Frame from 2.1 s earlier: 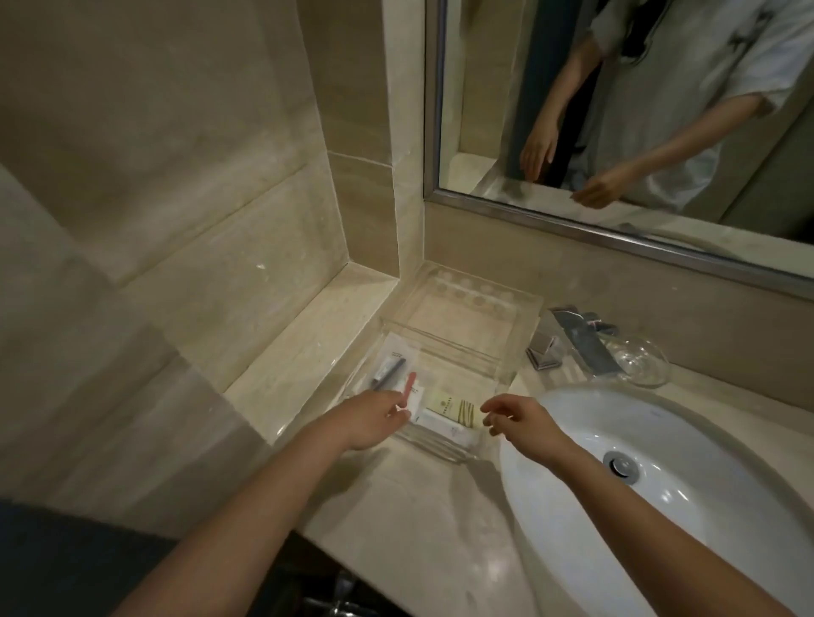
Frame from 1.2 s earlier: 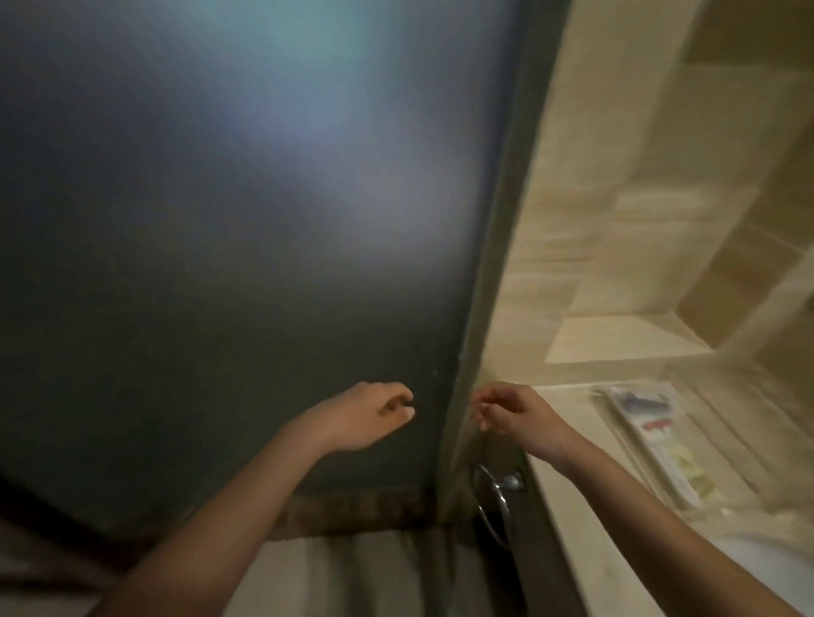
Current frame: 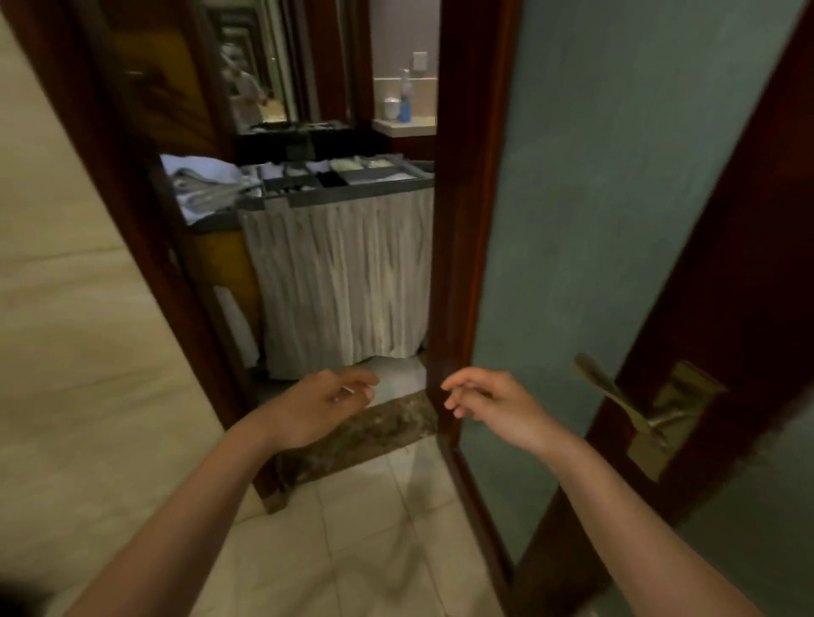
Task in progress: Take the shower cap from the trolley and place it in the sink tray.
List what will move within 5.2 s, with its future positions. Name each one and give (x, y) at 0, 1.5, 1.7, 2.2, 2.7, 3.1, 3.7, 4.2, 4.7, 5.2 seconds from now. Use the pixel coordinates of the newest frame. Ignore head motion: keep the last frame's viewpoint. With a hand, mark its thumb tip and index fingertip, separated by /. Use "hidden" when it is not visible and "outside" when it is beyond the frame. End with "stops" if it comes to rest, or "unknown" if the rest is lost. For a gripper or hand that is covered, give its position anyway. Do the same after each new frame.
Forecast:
pale yellow shower cap packet: hidden hidden hidden hidden (350, 163) (350, 163) (350, 163) (349, 162) (345, 149) (322, 169)
left hand: (376, 389)/(388, 379) (299, 169)/(305, 170) (310, 163)/(315, 165) (322, 153)/(326, 154) (324, 141)/(327, 142) (336, 153)/(339, 155) (342, 167)/(339, 165) (342, 166)/(338, 163) (338, 154)/(337, 155) (321, 163)/(320, 167)
right hand: (460, 394)/(443, 392) (348, 181)/(341, 180) (350, 174)/(345, 172) (353, 159)/(348, 160) (353, 148)/(349, 147) (357, 152)/(353, 152) (347, 163)/(349, 156) (349, 162)/(348, 156) (348, 147)/(346, 147) (343, 161)/(343, 158)

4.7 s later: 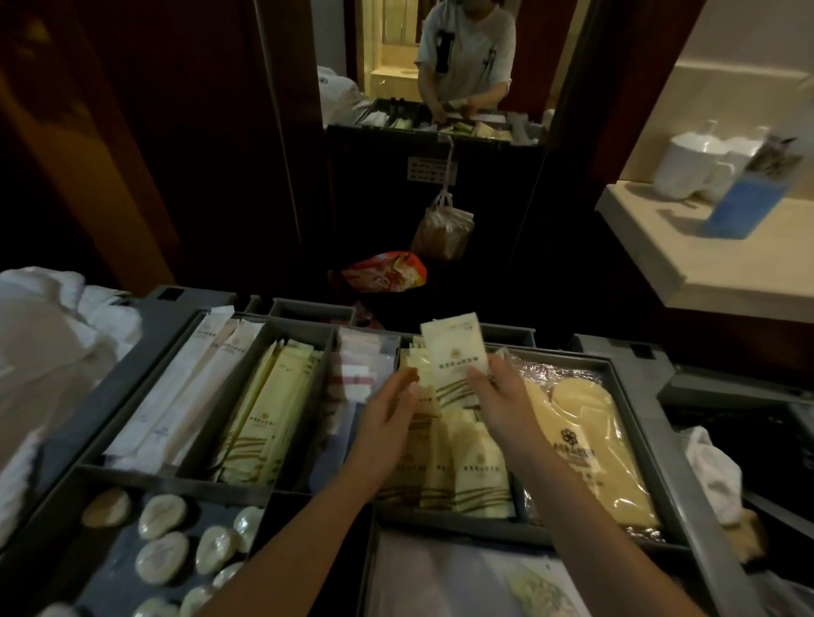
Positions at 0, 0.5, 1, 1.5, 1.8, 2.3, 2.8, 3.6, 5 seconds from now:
pale yellow shower cap packet: (457, 359) (352, 403) (356, 403) (341, 381) (227, 388) outside hidden hidden hidden
pale yellow shower cap packet: (421, 375) (421, 375) (413, 391) (416, 370) (341, 371) (102, 431) outside hidden hidden
left hand: (415, 386)/(420, 371) (346, 392)/(346, 391) (351, 393)/(351, 392) (333, 371)/(338, 369) (213, 374)/(225, 368) outside unknown
right hand: (468, 363)/(461, 359) (433, 392)/(444, 366) (393, 412)/(398, 405) (392, 375)/(392, 352) (306, 375)/(307, 358) (21, 462)/(9, 467) outside unknown

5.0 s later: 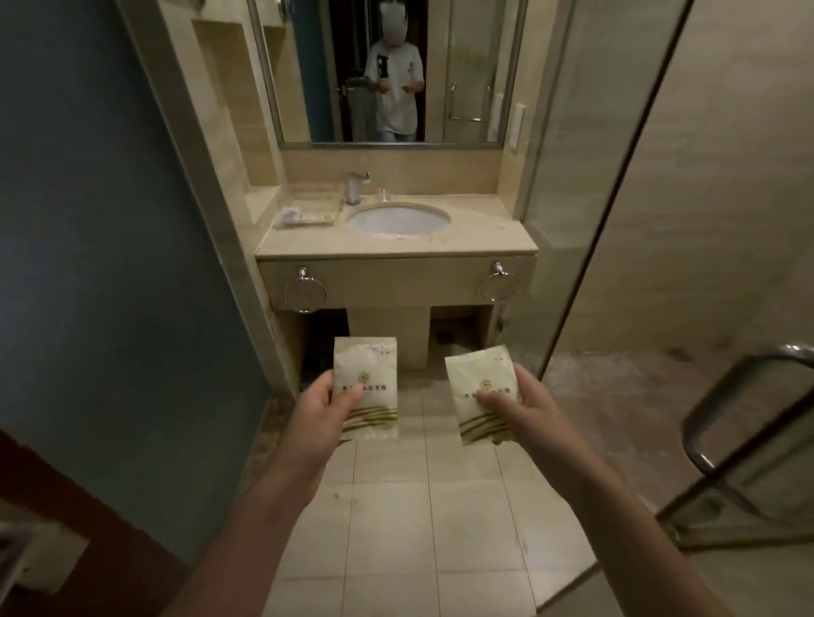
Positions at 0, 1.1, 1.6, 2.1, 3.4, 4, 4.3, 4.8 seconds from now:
pale yellow shower cap packet: (366, 387) (324, 200) (307, 183) (305, 193) (315, 206) (314, 206) (317, 184) (317, 184)
pale yellow shower cap packet: (485, 394) (370, 191) (348, 175) (331, 182) (326, 205) stops
left hand: (360, 386)/(366, 371) (320, 198)/(321, 194) (302, 184)/(301, 180) (301, 195)/(298, 194) (316, 213)/(313, 208) (316, 213)/(314, 208) (309, 208)/(307, 205) (299, 221)/(294, 228)
right hand: (476, 390)/(479, 363) (372, 195)/(374, 187) (351, 180)/(356, 164) (333, 188)/(338, 179) (328, 208)/(334, 202) (329, 209)/(335, 211) (331, 216)/(337, 214) (322, 225)/(323, 218)

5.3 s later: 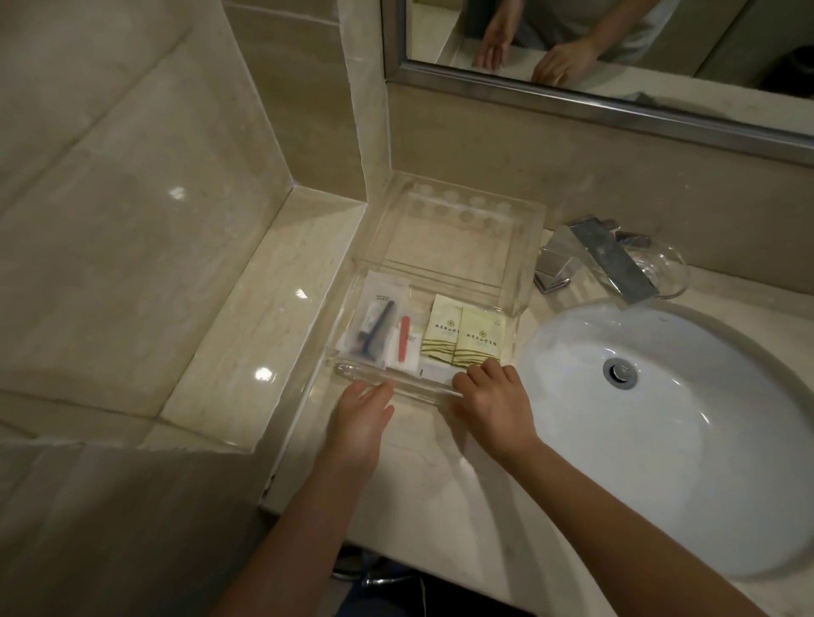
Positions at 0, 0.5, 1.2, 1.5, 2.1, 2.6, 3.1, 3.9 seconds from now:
clear acrylic drawer tray: (426, 340) (432, 305) (447, 270) (450, 255) (455, 252) (455, 252) (455, 252) hidden
left hand: (389, 387)/(375, 383) (406, 361)/(391, 346) (446, 328)/(408, 299) (453, 309)/(413, 280) (471, 320)/(476, 313) (583, 437)/(582, 431) outside unknown
right hand: (462, 412)/(468, 398) (475, 372)/(480, 356) (479, 323)/(493, 304) (482, 308)/(500, 286) (503, 309)/(518, 304) (624, 465)/(628, 458) outside unknown

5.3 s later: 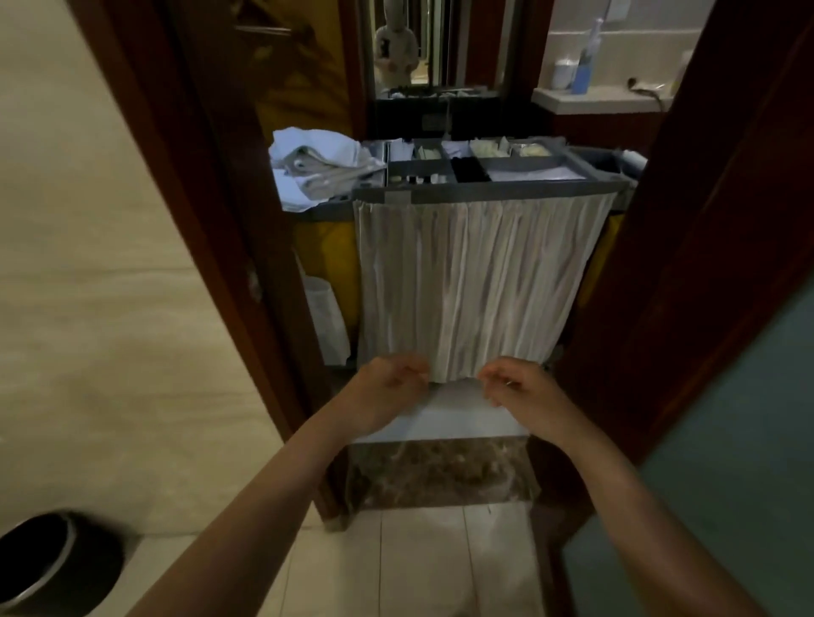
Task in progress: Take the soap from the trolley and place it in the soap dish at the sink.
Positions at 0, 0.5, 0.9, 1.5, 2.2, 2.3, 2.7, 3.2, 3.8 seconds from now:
left hand: (427, 375)/(427, 395) (467, 243)/(475, 245) (476, 197)/(481, 198) (453, 153)/(456, 155) (413, 162)/(415, 159) (411, 167)/(413, 161) (418, 182)/(418, 175) stops
right hand: (480, 379)/(473, 382) (513, 258)/(507, 260) (515, 204)/(509, 205) (483, 152)/(478, 152) (442, 153)/(437, 153) (437, 157)/(432, 156) (431, 174)/(425, 173) (436, 183)/(430, 182) (431, 173)/(431, 166)

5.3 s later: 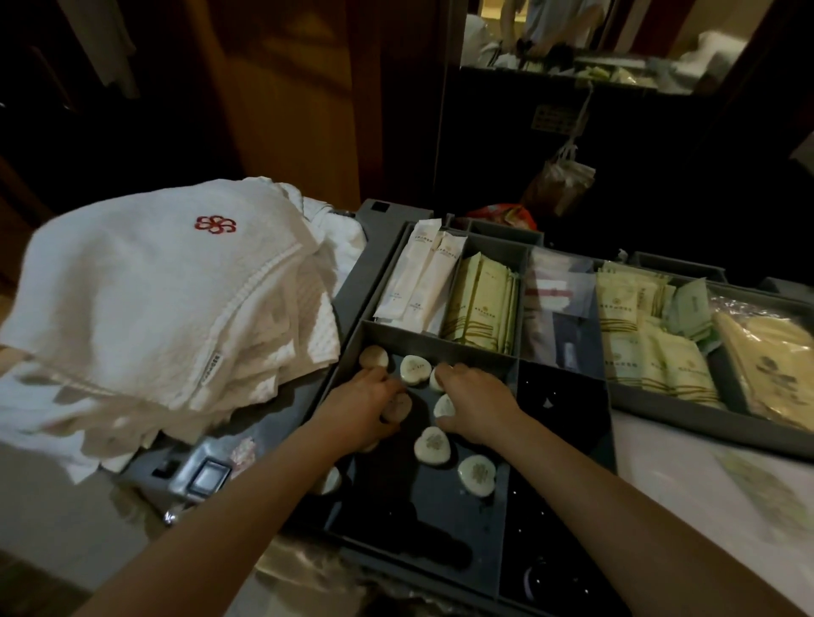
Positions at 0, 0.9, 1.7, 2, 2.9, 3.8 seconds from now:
small white wrapped soap: (396, 407) (288, 379) hidden hidden hidden hidden
small white wrapped soap: (441, 379) (364, 362) hidden hidden hidden hidden
left hand: (401, 424)/(409, 376) (306, 396)/(289, 356) unknown
right hand: (434, 417)/(437, 373) (344, 380)/(316, 303) unknown

